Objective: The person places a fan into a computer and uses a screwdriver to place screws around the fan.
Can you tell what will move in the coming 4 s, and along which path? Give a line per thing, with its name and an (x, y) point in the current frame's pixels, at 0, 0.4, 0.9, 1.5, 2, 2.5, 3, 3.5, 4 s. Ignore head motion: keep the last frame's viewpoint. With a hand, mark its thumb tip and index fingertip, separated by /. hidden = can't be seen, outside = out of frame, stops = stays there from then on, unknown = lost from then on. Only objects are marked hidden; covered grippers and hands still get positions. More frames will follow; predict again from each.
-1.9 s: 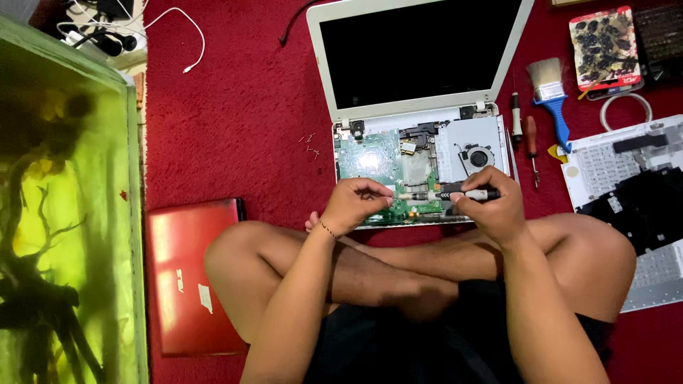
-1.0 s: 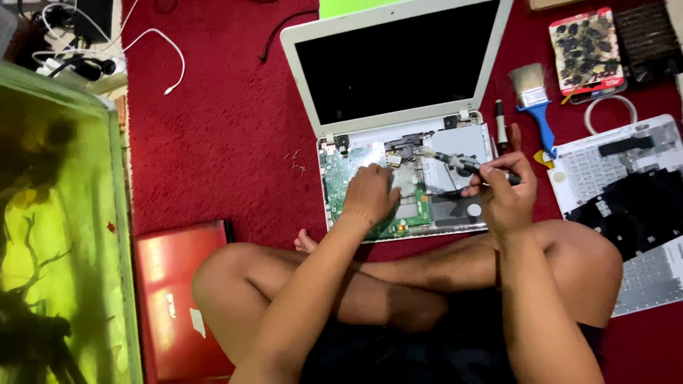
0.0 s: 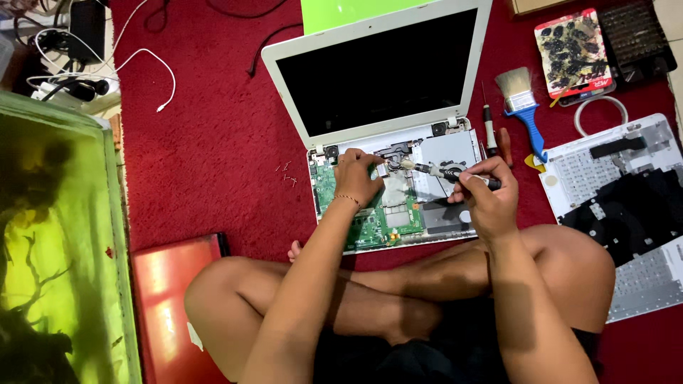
black and silver precision screwdriver: (448, 174) (449, 169) (362, 200) (349, 165) (362, 161) (370, 168) (358, 158) stops
left hand: (379, 180)/(381, 165) (378, 182)/(377, 159) (374, 203)/(389, 197) (362, 180)/(353, 185) (364, 180)/(361, 161) (385, 195)/(364, 178) (365, 182)/(358, 174) stops
right hand: (464, 174)/(470, 173) (464, 172)/(470, 169) (376, 232)/(380, 215) (386, 156)/(389, 152) (388, 155)/(390, 150) (391, 179)/(395, 176) (389, 169)/(390, 158) stops

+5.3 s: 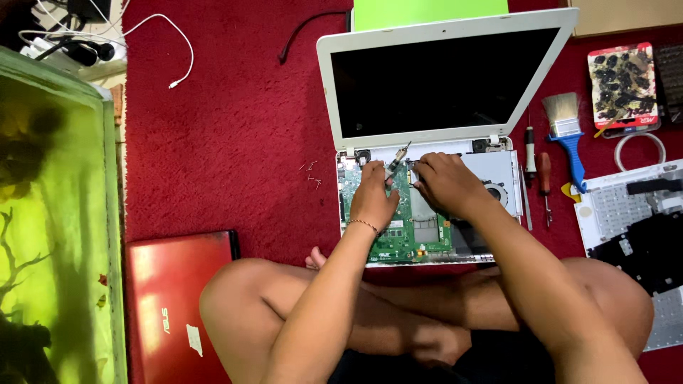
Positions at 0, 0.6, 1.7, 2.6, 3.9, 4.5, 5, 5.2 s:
laptop cooling fan: (495, 195) (495, 195) (495, 195) (495, 195) (422, 198) (424, 201) stops
right hand: (417, 184)/(418, 170) (417, 183)/(417, 169) (414, 185)/(416, 172) (435, 206)/(420, 184) (409, 213)/(425, 181) (437, 208)/(440, 205) (421, 215)/(418, 190) (419, 216)/(415, 189)

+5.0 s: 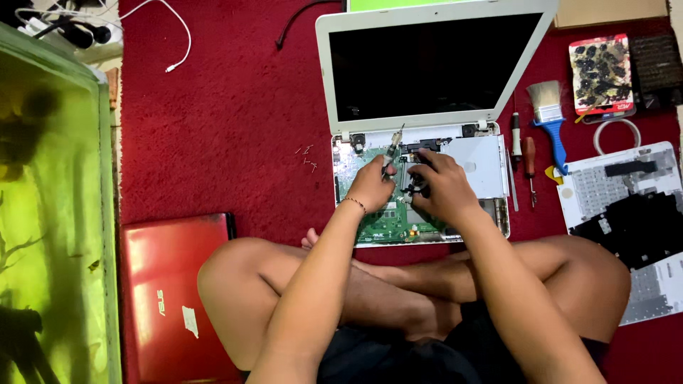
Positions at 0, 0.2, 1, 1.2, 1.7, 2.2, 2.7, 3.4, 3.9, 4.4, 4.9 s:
black and silver precision screwdriver: (390, 156) (389, 155) (400, 159) (402, 158) (400, 158) (399, 157) (399, 157) (401, 158) (406, 169) stops
left hand: (389, 182)/(392, 176) (390, 183)/(392, 177) (395, 190)/(400, 179) (395, 191)/(400, 181) (397, 189)/(400, 178) (397, 190)/(402, 178) (395, 189)/(400, 177) (394, 190)/(399, 179) (402, 199)/(408, 166) stops
right hand: (417, 196)/(414, 171) (415, 197)/(411, 170) (428, 205)/(423, 180) (431, 206)/(428, 179) (429, 204)/(422, 181) (426, 205)/(418, 181) (437, 185)/(431, 173) (428, 179)/(424, 165) (424, 177)/(426, 165) (423, 185)/(425, 167) (416, 184)/(418, 172)

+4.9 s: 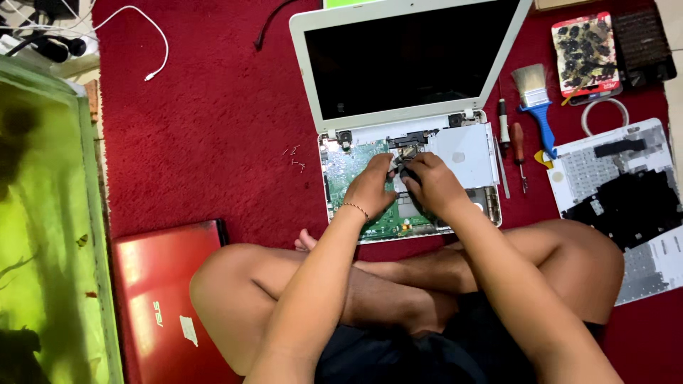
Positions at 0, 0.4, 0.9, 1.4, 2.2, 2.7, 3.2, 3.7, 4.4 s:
black and silver precision screwdriver: (395, 167) (388, 165) (387, 148) (440, 139) (438, 158) (422, 153) (417, 165) (413, 165) (424, 167)
left hand: (393, 196)/(393, 159) (393, 188)/(391, 165) (397, 145)/(404, 143) (400, 181)/(397, 163) (406, 201)/(407, 170) (396, 189)/(391, 164) (386, 185)/(384, 159) (389, 184)/(388, 165) (393, 170)/(393, 151)
right hand: (405, 180)/(407, 167) (402, 188)/(402, 171) (396, 192)/(400, 165) (461, 143)/(451, 146) (437, 162)/(442, 152) (427, 162)/(423, 150) (410, 196)/(419, 166) (412, 194)/(418, 164) (417, 188)/(426, 162)

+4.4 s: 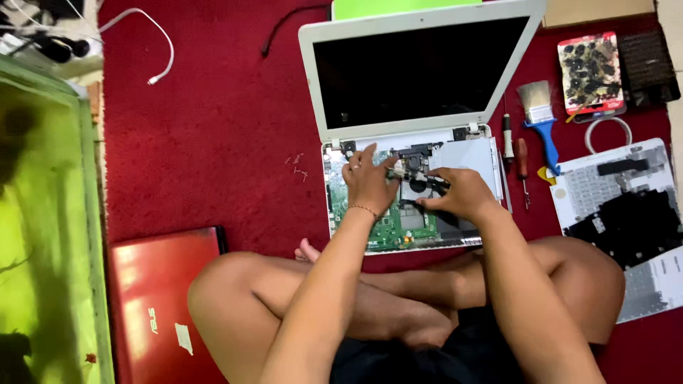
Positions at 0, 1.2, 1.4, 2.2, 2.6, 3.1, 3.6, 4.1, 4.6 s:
black and silver precision screwdriver: (427, 179) (432, 168) (421, 172) (455, 163) (448, 164) (444, 163) (430, 162) (458, 170) (464, 163)
left hand: (395, 182)/(395, 163) (398, 195)/(381, 161) (406, 206)/(406, 188) (397, 194)/(396, 170) (396, 194)/(396, 169) (396, 193)/(396, 168) (397, 193)/(397, 169) (411, 178)/(416, 168) (405, 168)/(405, 162)
right hand: (420, 201)/(429, 175) (427, 185)/(436, 168) (421, 189)/(430, 178) (458, 167)/(461, 155) (448, 165)/(457, 160) (447, 166)/(454, 161) (431, 172)/(435, 155) (464, 176)/(472, 163) (478, 165)/(487, 156)

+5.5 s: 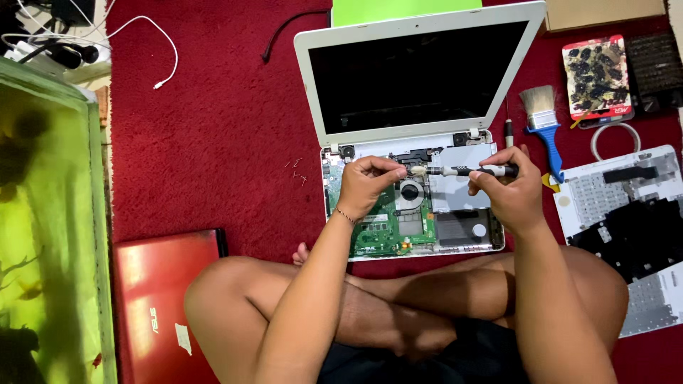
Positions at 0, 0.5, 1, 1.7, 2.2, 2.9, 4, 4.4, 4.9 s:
black and silver precision screwdriver: (459, 171) (465, 171) (456, 171) (465, 170) (463, 174) (443, 176) (415, 174) stops
left hand: (407, 174)/(398, 166) (411, 178)/(404, 161) (402, 184)/(403, 171) (409, 181)/(413, 178) (410, 183)/(414, 178) (387, 195)/(397, 178) (389, 197)/(399, 179) (380, 202)/(378, 172) (303, 218)/(292, 200)
right hand: (474, 172)/(485, 162) (478, 173)/(489, 163) (463, 177)/(477, 167) (477, 172)/(487, 163) (483, 174)/(491, 163) (445, 181)/(450, 171) (415, 178)/(420, 160) (417, 174)/(430, 163) (405, 179)/(425, 159)

